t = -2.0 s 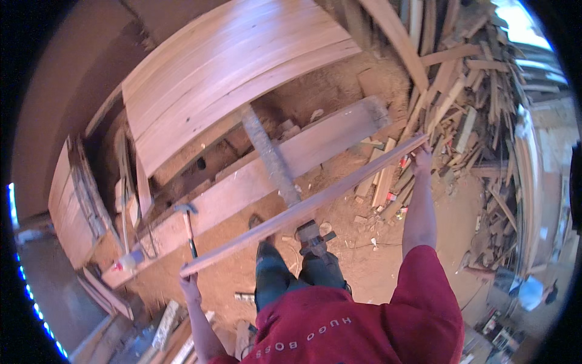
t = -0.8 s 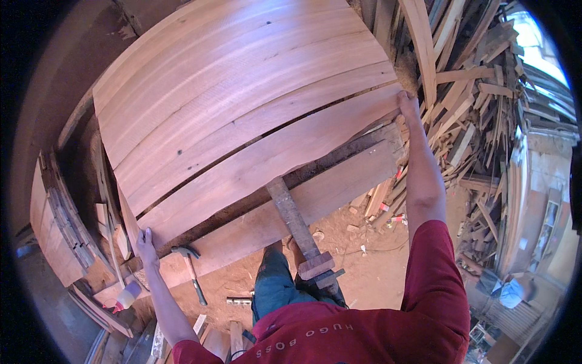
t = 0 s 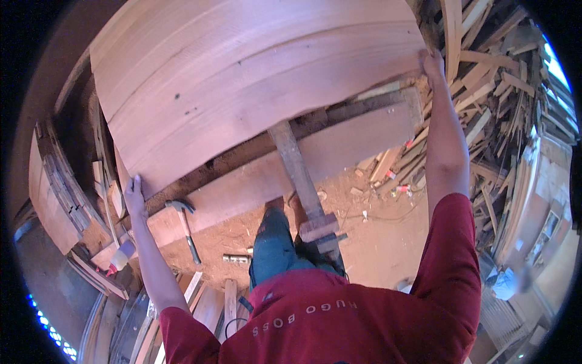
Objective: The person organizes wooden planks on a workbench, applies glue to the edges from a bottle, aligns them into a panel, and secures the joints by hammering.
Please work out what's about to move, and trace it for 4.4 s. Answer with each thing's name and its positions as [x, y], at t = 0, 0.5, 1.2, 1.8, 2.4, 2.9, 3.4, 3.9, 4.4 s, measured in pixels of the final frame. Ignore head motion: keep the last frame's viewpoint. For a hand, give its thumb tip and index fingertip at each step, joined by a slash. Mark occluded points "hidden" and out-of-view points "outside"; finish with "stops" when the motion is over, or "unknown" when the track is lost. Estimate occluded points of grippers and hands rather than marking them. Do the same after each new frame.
brown wooden block: [318, 227] [318, 227] [227, 256] [171, 267] [182, 285] stops
small pale wooden block: hidden hidden [325, 232] [325, 232] [325, 232] [318, 213] [178, 220] [167, 232] [167, 232]
metal bar clamp crank: hidden [326, 242] [326, 242] [339, 241] [357, 247] [357, 259] [350, 271] [330, 273] [315, 264]
left hand: [133, 175]/[132, 175] [271, 230]/[261, 219] [213, 249]/[219, 241] [171, 256]/[165, 253] [294, 236]/[288, 221] [307, 212]/[303, 211] [175, 224]/[177, 221] [167, 237]/[154, 233] [247, 264]/[238, 259]
right hand: [423, 47]/[427, 48] [386, 179]/[388, 175] [369, 221]/[367, 219] [352, 218]/[342, 220] [359, 242]/[352, 233] [376, 251]/[370, 242] [376, 264]/[366, 264] [337, 285]/[321, 283] [329, 271]/[315, 277]

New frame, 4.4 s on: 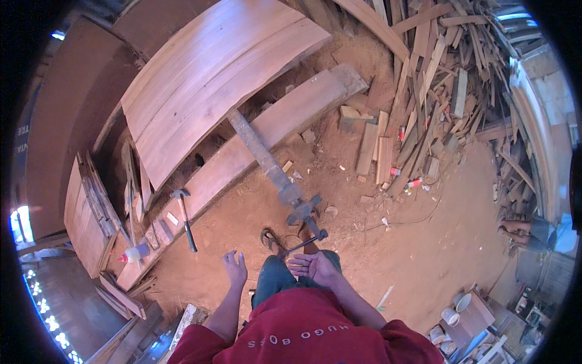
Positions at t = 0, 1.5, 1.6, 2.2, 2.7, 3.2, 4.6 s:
long pale wooden plank: [223, 100] [232, 97] [232, 98] [233, 104] [235, 103] [238, 108] [206, 119]
metal bar clamp crank: [304, 244] [319, 237] stops
left hand: [240, 254]/[234, 250] [141, 160]/[141, 166] [141, 162]/[141, 167] [146, 170]/[147, 178] [144, 171]/[147, 177] [145, 169]/[150, 180] [243, 241]/[243, 240]
right hand: [318, 249]/[301, 256] [306, 19]/[321, 20] [307, 20]/[322, 20] [305, 20]/[321, 25] [310, 20]/[321, 28] [318, 26]/[325, 32] [267, 209]/[268, 199]

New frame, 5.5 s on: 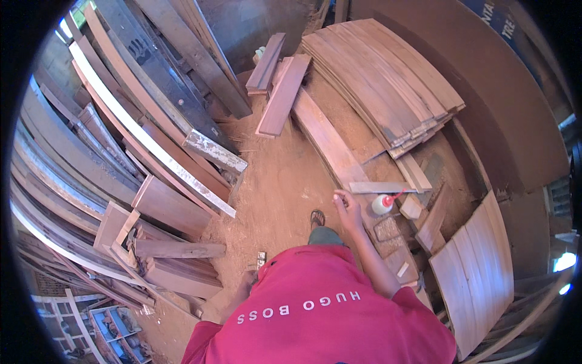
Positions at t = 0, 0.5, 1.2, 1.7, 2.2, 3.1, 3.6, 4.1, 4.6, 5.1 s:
short reddish plank: [285, 95] [285, 95] [294, 90] [308, 98] [311, 106] [333, 177] [380, 299] [451, 355] outside outside
short reddish plank: hidden hidden [286, 94] [307, 112] [306, 115] [314, 172] [365, 292] [400, 337] [415, 356] [415, 355]
short reddish plank: hidden hidden [282, 92] [302, 112] [302, 115] [308, 170] [359, 287] hidden hidden hidden
left hand: [259, 268]/[260, 272] [243, 169]/[245, 174] [288, 107]/[282, 113] [299, 135]/[303, 147] [298, 115]/[306, 129] [344, 147]/[353, 155] [411, 268]/[415, 279] [469, 342]/[472, 352] unknown
right hand: [335, 197]/[335, 193] [305, 131]/[307, 137] [282, 121]/[289, 128] [300, 149]/[318, 144] [295, 154]/[313, 151] [285, 244]/[301, 245] outside outside outside outside

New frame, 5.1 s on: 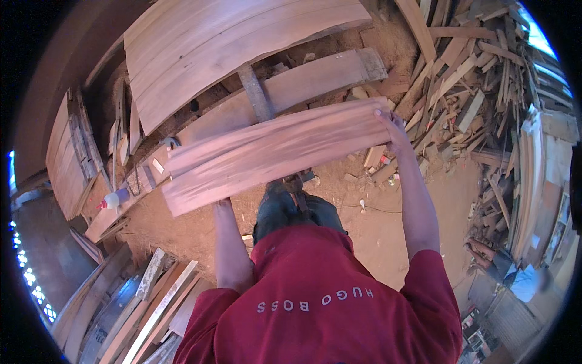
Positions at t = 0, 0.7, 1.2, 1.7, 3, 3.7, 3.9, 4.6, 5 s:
short reddish plank: [277, 160] [278, 138] [278, 141] [274, 137] [275, 150] [275, 147] [272, 129] [264, 108] [267, 109]
short reddish plank: [273, 138] [271, 117] [269, 118] [266, 115] [280, 159] [283, 150] stops
right hand: [377, 112]/[376, 109] [358, 81]/[360, 83] [362, 93]/[362, 90] [361, 94]/[367, 83] [367, 96]/[367, 87] [373, 106]/[379, 105] [382, 82]/[381, 93] [378, 59]/[383, 70] [393, 62]/[393, 73]

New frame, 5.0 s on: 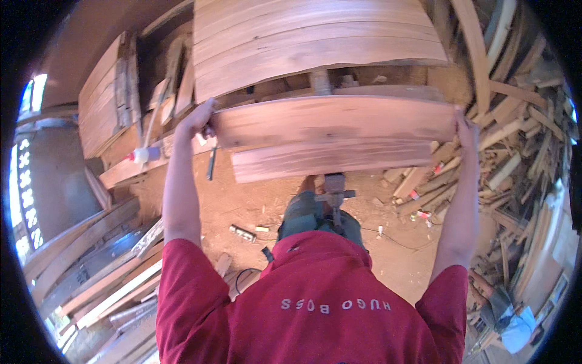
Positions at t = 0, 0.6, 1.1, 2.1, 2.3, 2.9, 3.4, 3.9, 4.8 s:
short reddish plank: [332, 120] [339, 112] [324, 105] [315, 89] stops
short reddish plank: [329, 158] [329, 158] [329, 158] [329, 158] [329, 158] [335, 161] [330, 150] [323, 121] [319, 123]
left hand: [210, 101]/[214, 121] [208, 109]/[211, 120] [225, 125]/[218, 119] [232, 118]/[221, 112] [233, 119]/[221, 113] [237, 154]/[223, 151] [238, 156]/[233, 158] [235, 129]/[224, 130] [224, 124]/[227, 126]
right hand: [452, 107]/[449, 116] [444, 92]/[442, 108] [417, 104]/[418, 104] [408, 88]/[413, 82] [408, 88]/[411, 83] [435, 130]/[437, 131] [423, 136]/[428, 137] [413, 107]/[417, 110] [411, 91]/[411, 94]

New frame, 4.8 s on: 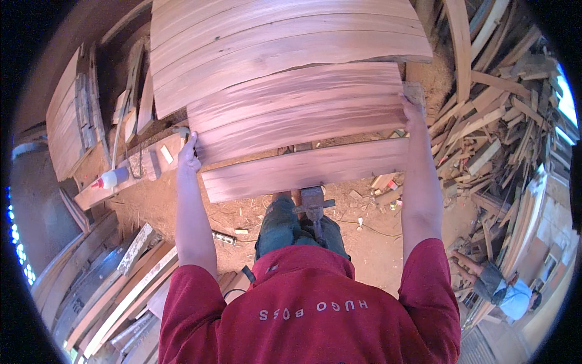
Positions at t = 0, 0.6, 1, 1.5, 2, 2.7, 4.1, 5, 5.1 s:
short reddish plank: [305, 169] [303, 167] [308, 162] [315, 160] [311, 161] [306, 159] [316, 150] [295, 160] [295, 160]
left hand: [195, 131]/[199, 132] [214, 178]/[214, 177] [203, 165]/[206, 163] [201, 160]/[205, 156] [206, 159]/[209, 155] [205, 160]/[207, 157] [206, 153]/[200, 151] [200, 137]/[195, 129] [205, 137]/[198, 130]
right hand: [400, 91]/[399, 93] [406, 146]/[404, 145] [403, 130]/[405, 129] [405, 125]/[403, 126] [409, 124]/[406, 124] [407, 123]/[404, 124] [425, 124]/[425, 121] [346, 158]/[356, 153] [370, 147]/[380, 144]

